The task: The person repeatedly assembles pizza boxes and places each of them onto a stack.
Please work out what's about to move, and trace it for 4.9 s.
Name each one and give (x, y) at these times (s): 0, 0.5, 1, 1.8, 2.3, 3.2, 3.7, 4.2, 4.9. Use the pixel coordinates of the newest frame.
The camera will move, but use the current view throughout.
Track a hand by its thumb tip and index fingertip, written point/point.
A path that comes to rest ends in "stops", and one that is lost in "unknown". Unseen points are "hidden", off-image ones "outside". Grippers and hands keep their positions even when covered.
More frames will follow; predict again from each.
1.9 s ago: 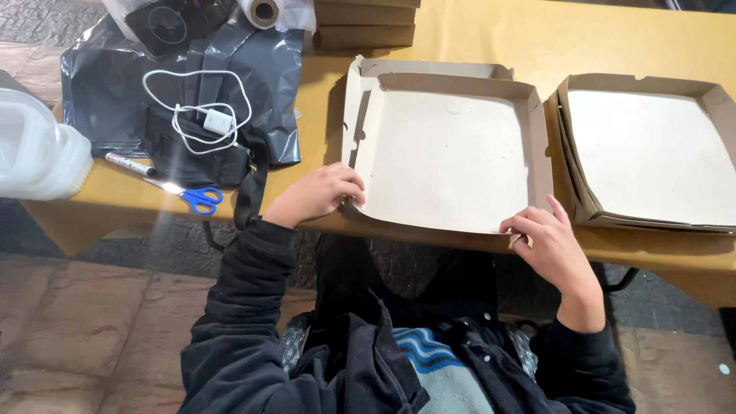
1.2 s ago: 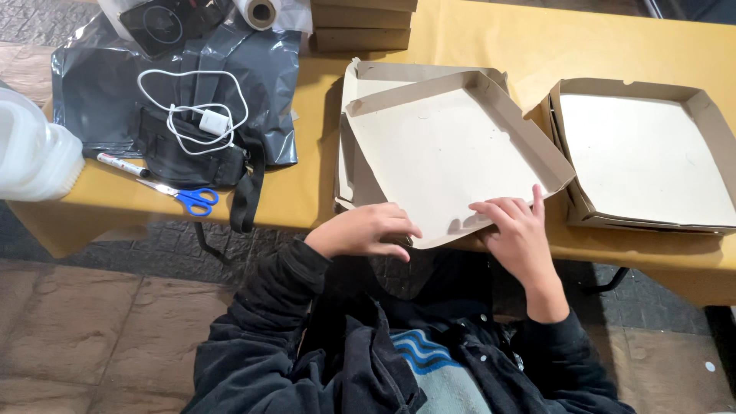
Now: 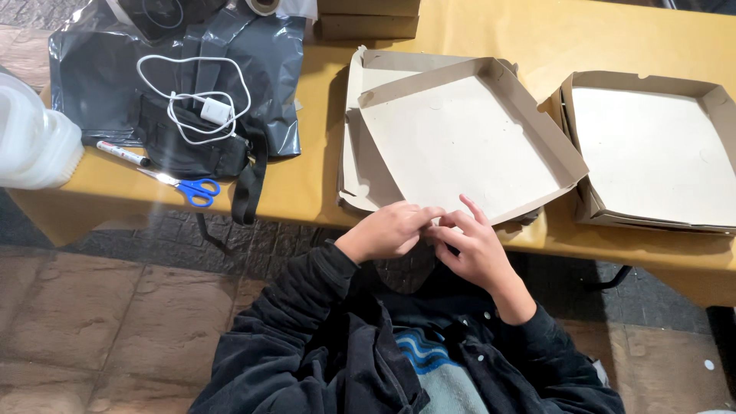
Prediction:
brown cardboard pizza box tray: (466, 147) (457, 148) (442, 153) (455, 157) (456, 151) (455, 150) (455, 150) (454, 151) (448, 153)
left hand: (418, 230)/(447, 209) (404, 205)/(413, 209) (359, 182)/(361, 189) (396, 234)/(400, 232) (412, 242)/(416, 230) (408, 232)/(423, 234) (407, 228)/(432, 218) (387, 212)/(415, 200) (353, 207)/(365, 204)
right hand: (433, 239)/(430, 231) (424, 253)/(425, 232) (463, 252)/(460, 246) (489, 230)/(480, 207) (410, 246)/(420, 245) (419, 245)/(420, 245) (420, 241)/(416, 235) (414, 252)/(416, 232) (503, 241)/(503, 238)

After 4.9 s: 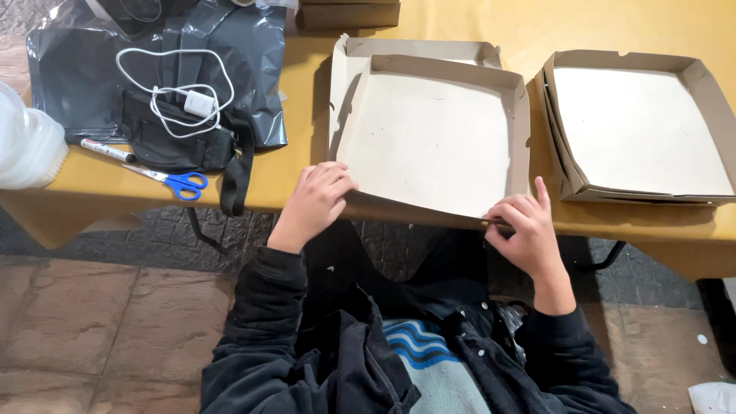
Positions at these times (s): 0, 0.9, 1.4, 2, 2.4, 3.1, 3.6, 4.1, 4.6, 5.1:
brown cardboard pizza box tray: (432, 138) (482, 121) (620, 106) (660, 110) (655, 115) (654, 123) stops
brown cardboard pizza box tray: (414, 51) (414, 51) (414, 51) (414, 51) (414, 51) (414, 51) (418, 119) stops
left hand: (341, 196)/(353, 193) (401, 207)/(404, 201) (548, 199)/(549, 200) (591, 179)/(598, 174) (584, 183)/(606, 165) (462, 200)/(469, 181) (444, 185)/(442, 182) (456, 164)/(446, 164) (458, 170)/(448, 170) (400, 185)/(404, 176)
right hand: (490, 223)/(490, 220) (572, 193)/(575, 192) (723, 193)/(724, 187) outside outside (588, 195)/(592, 183) (526, 188)/(521, 173) (530, 161)/(526, 156) (509, 167)/(516, 159) (504, 173)/(504, 167)

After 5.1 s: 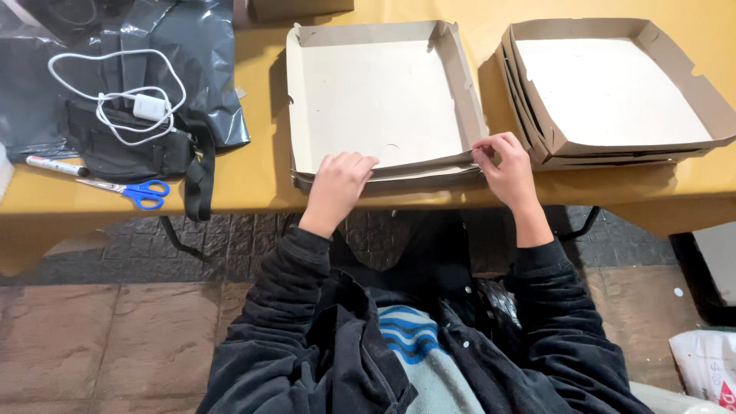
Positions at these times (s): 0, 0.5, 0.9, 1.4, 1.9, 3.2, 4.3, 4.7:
brown cardboard pizza box tray: (382, 101) (383, 104) (374, 121) (362, 121) (362, 119) (379, 129) (391, 129) (395, 127)
left hand: (372, 175)/(375, 164) (323, 179)/(321, 179) (363, 225)/(356, 217) (371, 223)/(368, 213) (381, 221)/(376, 210) (313, 193)/(311, 187) (379, 236)/(382, 217) (392, 242)/(387, 210)
right hand: (474, 152)/(473, 146) (477, 149)/(477, 146) (489, 148)/(486, 137) (420, 194)/(412, 182) (386, 224)/(378, 218) (444, 210)/(450, 207) (391, 222)/(383, 216) (384, 227)/(373, 225)

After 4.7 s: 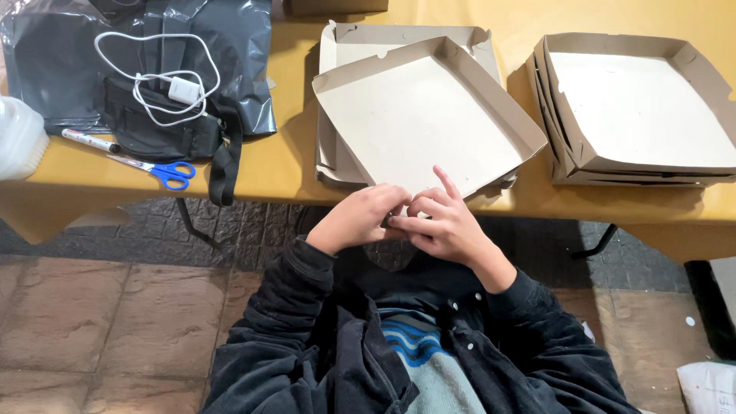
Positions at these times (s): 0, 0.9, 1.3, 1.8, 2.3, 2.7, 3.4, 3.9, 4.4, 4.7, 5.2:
brown cardboard pizza box tray: (423, 127) (428, 132) (422, 136) (422, 131) (434, 127) (438, 126) (439, 123) (441, 120) (435, 116) (431, 98) (576, 76)
left hand: (410, 242)/(407, 209) (384, 223)/(389, 199) (348, 186)/(349, 180) (356, 214)/(359, 208) (400, 228)/(401, 204) (394, 218)/(398, 202) (394, 197)/(403, 195) (396, 199)/(415, 188) (405, 210)/(401, 201) (403, 205)/(397, 198) (502, 177)/(497, 171)
right hand: (404, 226)/(393, 222) (407, 234)/(409, 213) (448, 229)/(451, 225) (507, 193)/(504, 188) (425, 209)/(423, 197) (397, 218)/(407, 218) (404, 218)/(404, 218) (410, 206)/(401, 200) (458, 190)/(456, 173) (505, 180)/(518, 158) (562, 184)/(594, 160)

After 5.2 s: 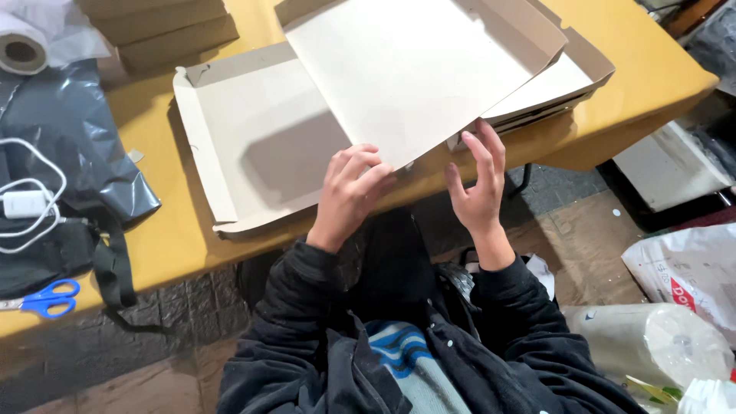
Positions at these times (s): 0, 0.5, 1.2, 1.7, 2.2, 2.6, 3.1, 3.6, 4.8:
brown cardboard pizza box tray: (420, 63) (506, 21) (501, 42) (494, 53) stops
brown cardboard pizza box tray: (276, 138) (276, 138) (276, 138) (276, 138) (276, 138) (290, 128) (293, 125) (286, 126) (288, 134)
left hand: (396, 175)/(389, 172) (473, 114)/(467, 109) (481, 118)/(464, 118) (455, 135)/(457, 111) (369, 187)/(368, 174) (358, 173)/(358, 173) (358, 160)/(357, 157) (357, 161)/(360, 158) (240, 223)/(239, 224)
right hand: (451, 161)/(466, 133) (464, 150)/(483, 116) (468, 151)/(483, 121) (469, 151)/(483, 124) (421, 167)/(416, 153) (418, 162)/(407, 149) (420, 141)/(409, 129) (390, 145)/(397, 131) (395, 161)/(396, 158)

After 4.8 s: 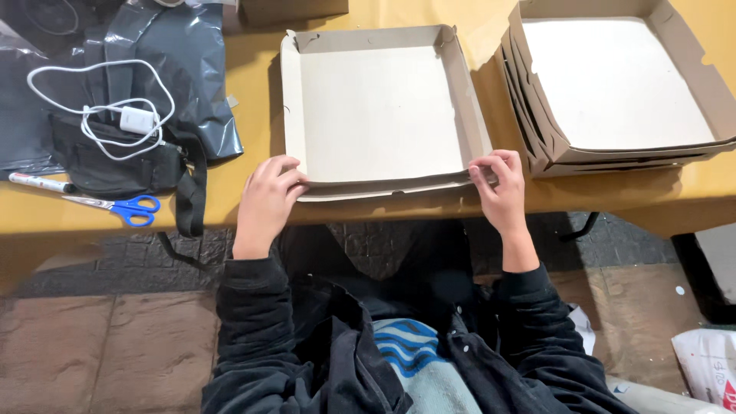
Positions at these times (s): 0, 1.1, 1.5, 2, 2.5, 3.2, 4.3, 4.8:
brown cardboard pizza box tray: (379, 113) (389, 90) (381, 100) (381, 102) (382, 104) (381, 109) (385, 126) (371, 133)
left hand: (307, 186)/(305, 187) (312, 184)/(312, 183) (312, 176)/(311, 175) (318, 182)/(311, 168) (311, 180)/(311, 167) (325, 189)/(313, 163) (349, 219)/(343, 211) (412, 232)/(409, 221)
right hand: (471, 167)/(473, 164) (499, 132)/(494, 130) (475, 155)/(498, 123) (467, 157)/(481, 149) (472, 150)/(488, 143) (477, 145)/(492, 118) (513, 139)/(519, 126) (467, 162)/(479, 134)

